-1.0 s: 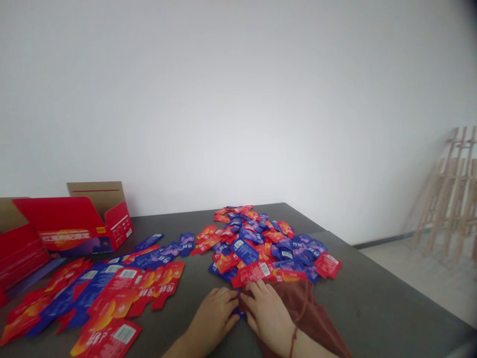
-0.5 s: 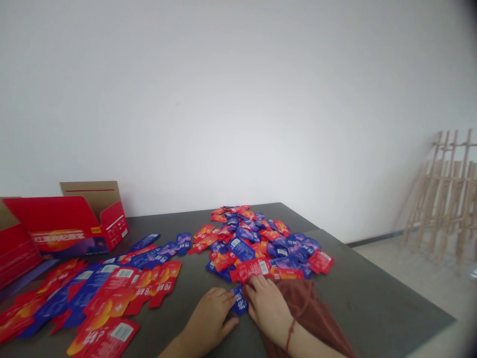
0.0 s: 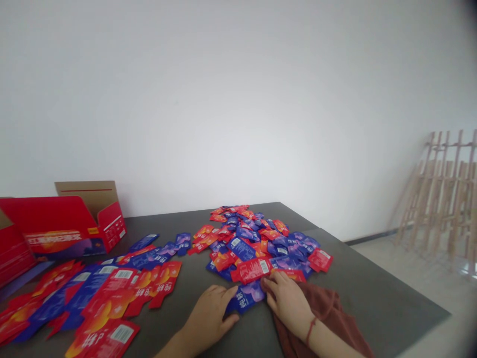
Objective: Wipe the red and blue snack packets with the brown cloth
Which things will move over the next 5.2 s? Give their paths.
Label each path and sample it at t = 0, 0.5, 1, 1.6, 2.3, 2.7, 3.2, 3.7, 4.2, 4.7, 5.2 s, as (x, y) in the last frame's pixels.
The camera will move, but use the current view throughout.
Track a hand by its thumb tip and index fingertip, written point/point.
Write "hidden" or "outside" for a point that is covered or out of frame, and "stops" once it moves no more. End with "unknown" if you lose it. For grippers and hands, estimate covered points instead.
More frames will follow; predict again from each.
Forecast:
brown cloth: (322, 316) (303, 311) (306, 311) (310, 312) (313, 317) (319, 327) (323, 311) (313, 318) (312, 319) (310, 318) (312, 324)
blue snack packet: (245, 297) (236, 297) (241, 294) (244, 296) (246, 295) (258, 292) (259, 313) (265, 298) (249, 318) (248, 314) (255, 303)
left hand: (233, 318)/(239, 291) (229, 318)/(237, 292) (229, 317)/(246, 290) (233, 322)/(247, 285) (231, 317)/(248, 290) (256, 311)/(258, 280) (251, 339)/(259, 317) (254, 326)/(260, 309) (237, 314)/(241, 305) (236, 322)/(253, 300) (234, 323)/(253, 296)
right hand: (268, 292)/(262, 290) (250, 328)/(237, 316) (250, 316)/(243, 306) (254, 307)/(247, 301) (252, 324)/(244, 324) (282, 282)/(271, 278) (271, 306)/(260, 289) (280, 279)/(268, 274) (271, 302)/(259, 290) (264, 347)/(245, 335) (261, 353)/(245, 345)

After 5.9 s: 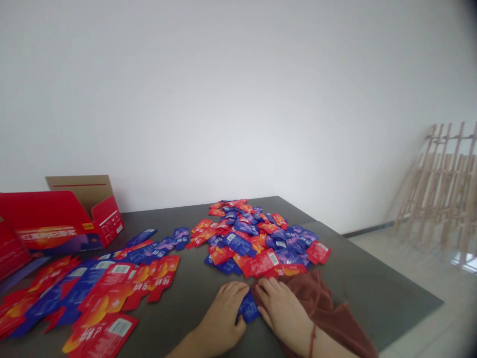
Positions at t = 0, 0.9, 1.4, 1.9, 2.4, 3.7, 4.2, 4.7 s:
brown cloth: (320, 310) (307, 307) (311, 308) (300, 301) (318, 305) (317, 292) (315, 290) (313, 288)
blue snack packet: (250, 306) (243, 308) (250, 299) (241, 305) (250, 303) (177, 283) (156, 283) (156, 283)
red snack packet: (201, 238) (201, 238) (201, 238) (201, 238) (201, 238) (201, 238) (206, 227) (217, 242)
left hand: (236, 322)/(252, 291) (232, 311)/(248, 291) (232, 316)/(248, 291) (229, 312)/(240, 276) (228, 318)/(241, 276) (171, 301)/(187, 283) (212, 228)/(202, 223) (221, 245)/(215, 238)
right hand: (258, 309)/(252, 293) (250, 311)/(246, 305) (255, 327)/(249, 313) (243, 302)/(243, 301) (266, 293)/(262, 294) (272, 292)/(267, 295) unknown

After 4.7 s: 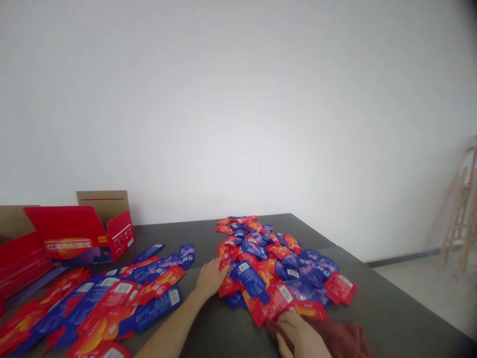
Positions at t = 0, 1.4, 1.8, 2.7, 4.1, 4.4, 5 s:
brown cloth: (335, 338) outside outside outside outside outside outside
red snack packet: (223, 264) outside outside outside outside (241, 357) outside
left hand: (227, 267)/(222, 259) (222, 352)/(227, 355) outside/(234, 328) outside/(239, 334) outside/(240, 316) stops
right hand: (282, 335)/(272, 334) (260, 356)/(253, 346) outside (270, 351)/(262, 340) outside/(245, 352) outside outside/(235, 356)

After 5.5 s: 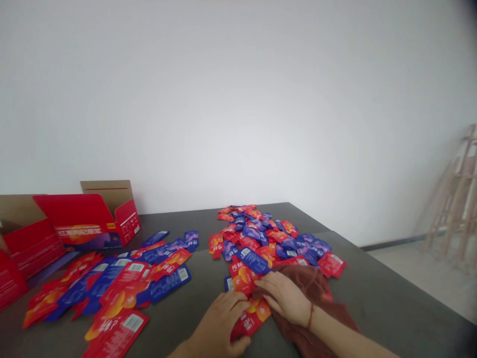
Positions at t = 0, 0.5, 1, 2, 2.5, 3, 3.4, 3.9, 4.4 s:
brown cloth: (313, 300) (324, 306) (314, 314) (303, 310) (311, 311) (332, 317) (308, 302) (313, 306) (330, 312)
red snack packet: (251, 318) (259, 303) (251, 326) (236, 336) (245, 314) (264, 314) (253, 314) (252, 318) (258, 307)
left hand: (243, 338)/(253, 309) (237, 326)/(257, 311) (228, 310)/(242, 294) (223, 311)/(240, 285) (226, 308)/(242, 292) (246, 322)/(250, 317) (247, 331)/(245, 318) (246, 332)/(251, 319) (241, 327)/(248, 320)
right hand: (265, 296)/(254, 287) (276, 293)/(267, 289) (260, 311)/(256, 311) (236, 336)/(235, 329) (252, 331)/(251, 326) (277, 314)/(269, 311) (256, 312)/(248, 306) (260, 316)/(249, 309) (282, 304)/(268, 298)

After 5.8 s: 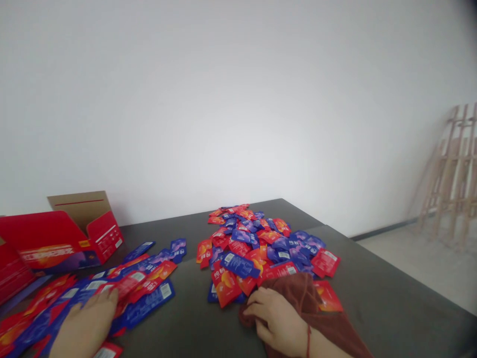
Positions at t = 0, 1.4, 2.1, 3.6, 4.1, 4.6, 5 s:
brown cloth: (309, 310) (317, 312) (305, 325) (311, 324) (328, 320) (343, 321) (317, 321)
red snack packet: (226, 285) (262, 345) (228, 341) hidden (253, 326) (261, 322) (251, 321)
left hand: (107, 307)/(126, 295) (253, 352)/(252, 349) outside/(242, 344) (244, 357)/(254, 348) (242, 355)/(255, 349) (237, 355)/(254, 346) (236, 354)/(254, 344)
right hand: (259, 322)/(244, 320) (273, 298)/(257, 289) (254, 343)/(242, 341) (263, 340)/(243, 332) (276, 322)/(259, 311) (293, 316)/(277, 302) (284, 352)/(256, 344)

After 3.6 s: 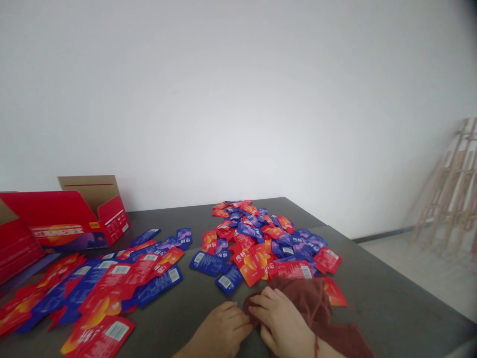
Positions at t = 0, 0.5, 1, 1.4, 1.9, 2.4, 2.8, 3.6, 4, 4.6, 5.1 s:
brown cloth: (313, 314) (329, 311) (342, 314) (319, 312) (318, 300) (331, 309) (329, 311) (333, 310) (331, 312) (329, 311) (341, 313)
red snack packet: hidden (261, 312) (268, 307) (258, 306) (260, 313) (262, 307) (259, 308) (264, 308) (262, 306) (260, 307) (275, 290)
left hand: (247, 340)/(257, 332) (246, 337)/(258, 333) (241, 337)/(257, 330) (241, 336)/(258, 328) (244, 329)/(253, 328) (238, 329)/(256, 327) (236, 333)/(255, 329) (235, 326)/(253, 326) (236, 332)/(254, 328) (240, 333)/(253, 328) (256, 307)/(264, 295)
right hand: (266, 326)/(247, 317) (279, 311)/(262, 299) (295, 307)/(279, 293) (286, 338)/(260, 329) (272, 306)/(254, 297) (273, 297)/(264, 289) (281, 322)/(268, 314) (280, 301)/(267, 292) (289, 322)/(272, 318) (281, 319)/(265, 314) (293, 281)/(283, 274)

